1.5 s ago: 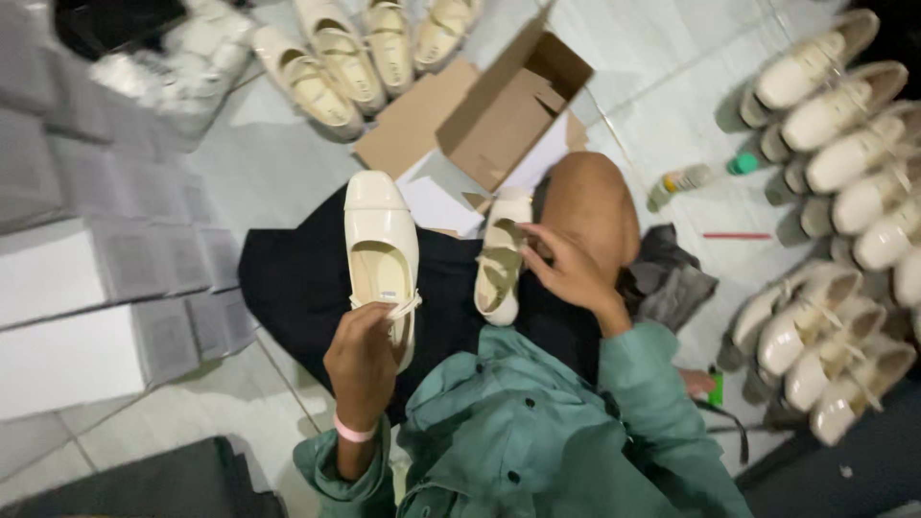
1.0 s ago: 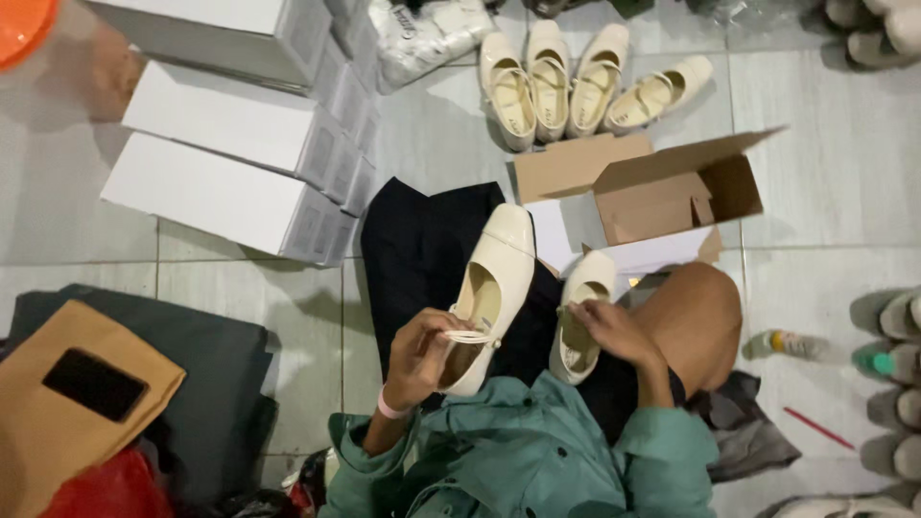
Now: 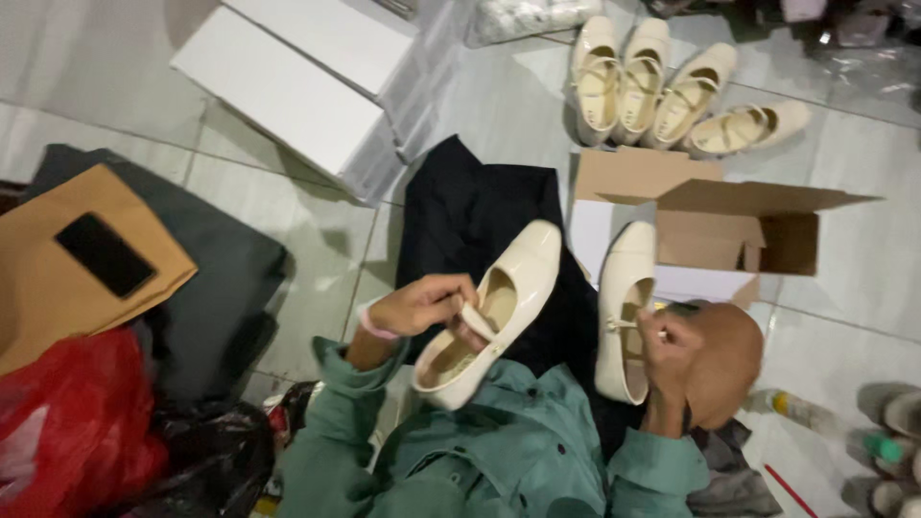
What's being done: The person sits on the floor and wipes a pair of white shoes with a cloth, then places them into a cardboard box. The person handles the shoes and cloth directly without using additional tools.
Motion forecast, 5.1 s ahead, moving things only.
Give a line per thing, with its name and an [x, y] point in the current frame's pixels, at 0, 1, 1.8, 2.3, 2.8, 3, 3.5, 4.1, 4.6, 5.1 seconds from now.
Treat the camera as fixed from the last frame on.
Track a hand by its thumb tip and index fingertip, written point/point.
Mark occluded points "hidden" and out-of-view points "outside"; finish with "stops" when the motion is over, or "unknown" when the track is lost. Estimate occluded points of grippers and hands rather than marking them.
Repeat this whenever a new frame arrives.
cream Mary Jane shoe: [492, 314] [501, 313] [536, 291] [575, 324] [533, 349] [520, 343] [512, 331] [581, 261] [601, 289] [573, 292]
cream Mary Jane shoe: [626, 312] [610, 239] [674, 306] [676, 313] [527, 281] [527, 280] [529, 270] [599, 305] [651, 277] [625, 292]
left hand: [462, 297]/[471, 307] [475, 278]/[479, 286] [535, 329]/[535, 318] [557, 351]/[557, 344] [538, 331]/[536, 334] [521, 315]/[521, 312] [518, 293]/[521, 292] [415, 258]/[421, 252] [523, 308]/[528, 310] [572, 318]/[601, 300]
right hand: [638, 312]/[643, 329] [608, 268]/[626, 288] [728, 321]/[709, 318] [722, 322]/[709, 319] [538, 317]/[538, 306] [534, 320]/[533, 308] [533, 309]/[530, 288] [632, 288]/[614, 275] [656, 292]/[651, 287] [607, 295]/[603, 295]

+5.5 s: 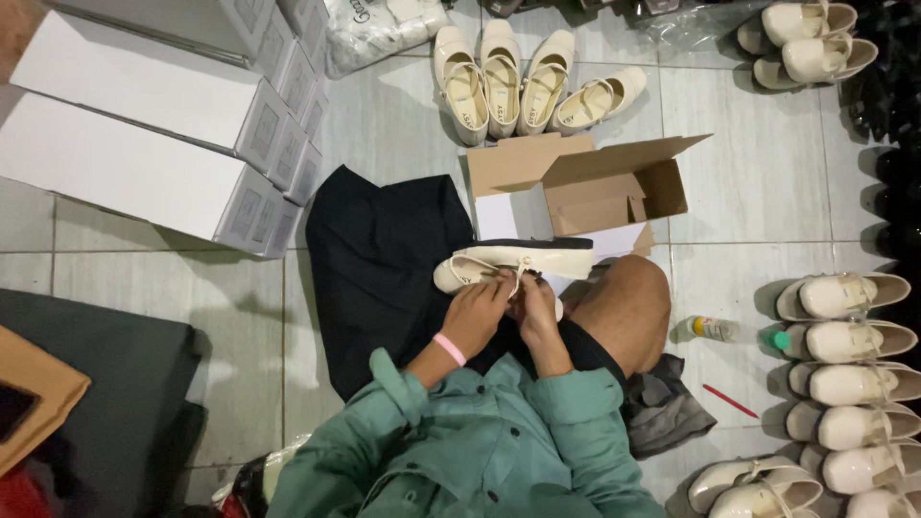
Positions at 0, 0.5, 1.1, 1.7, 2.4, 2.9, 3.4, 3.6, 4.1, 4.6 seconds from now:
cream Mary Jane shoe: [486, 281] [489, 274] [490, 271] [509, 283] [624, 199] [614, 207] [605, 213] stops
cream Mary Jane shoe: [524, 259] [522, 255] [518, 254] [510, 252] [604, 224] [592, 240] stops
white cardboard shoe box with brown interior: [612, 190] [612, 190] [612, 190] [612, 190] [612, 190] [612, 190] [613, 225] [612, 226] [606, 225] [604, 231]
left hand: [505, 303]/[510, 274] [501, 287]/[509, 269] [507, 263]/[499, 257] [507, 255]/[506, 249] [616, 232]/[609, 222] [568, 221]/[563, 208] [561, 268]/[556, 235] [559, 281]/[554, 221] [561, 269]/[560, 219] [551, 258]/[550, 210]
right hand: [523, 274]/[507, 275] [527, 281]/[535, 270] [514, 286]/[514, 275] [503, 265]/[495, 260] [612, 235]/[605, 224] [605, 229]/[606, 229] [696, 226]/[700, 212] [670, 230]/[681, 180] [664, 240]/[660, 201] [651, 261]/[658, 215]

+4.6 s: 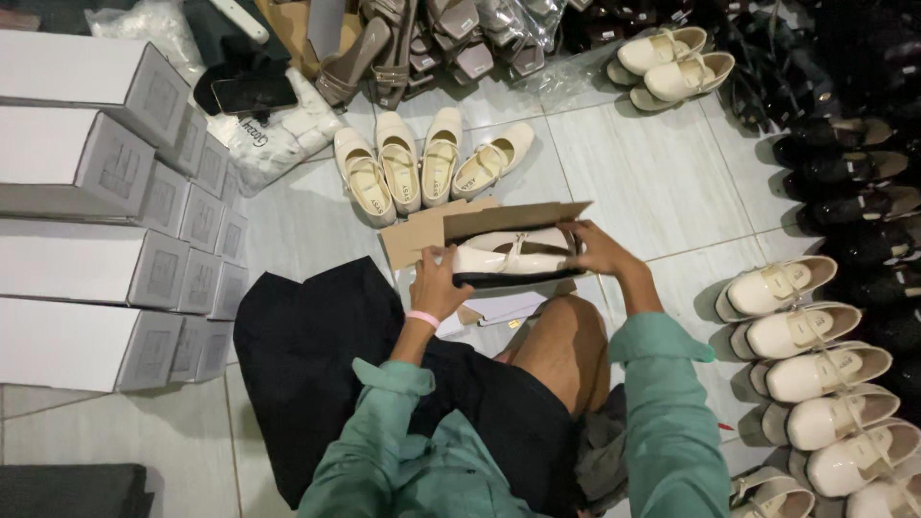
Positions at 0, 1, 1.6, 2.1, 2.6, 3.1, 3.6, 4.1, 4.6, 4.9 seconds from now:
white cardboard shoe box with brown interior: [514, 250] [511, 255] [473, 255] [472, 256] [468, 254] [464, 258] [473, 261] [470, 270] [475, 271] [480, 265]
left hand: [468, 288]/[454, 245] [458, 277]/[449, 224] [419, 268]/[402, 258] [416, 274]/[404, 264] [413, 276]/[398, 246] [407, 274]/[402, 244] [410, 272]/[402, 235] [410, 280]/[403, 253] [429, 292]/[415, 257] [435, 290]/[415, 251]
right hand: [563, 266]/[558, 223] [561, 276]/[561, 227] [536, 266]/[535, 241] [532, 262]/[534, 235] [527, 266]/[529, 236] [525, 281]/[526, 244] [540, 281]/[545, 242] [529, 291]/[533, 246] [517, 286]/[541, 245] [508, 281]/[518, 254]

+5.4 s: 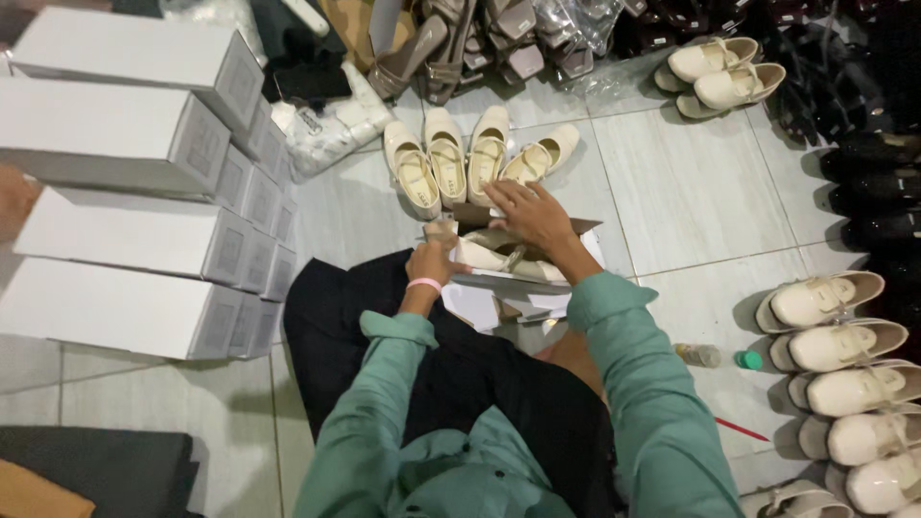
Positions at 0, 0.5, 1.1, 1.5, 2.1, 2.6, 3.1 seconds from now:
left hand: [471, 271]/[458, 237] [462, 263]/[470, 232] [487, 268]/[495, 258] [478, 273]/[491, 259] [475, 275]/[486, 264] [477, 275]/[491, 262] [495, 275]/[513, 258]
right hand: [499, 220]/[485, 186] [538, 278]/[520, 249] [542, 279]/[523, 254] [560, 286]/[533, 263] [554, 291]/[529, 270] [563, 287]/[538, 272] [556, 282]/[542, 265]

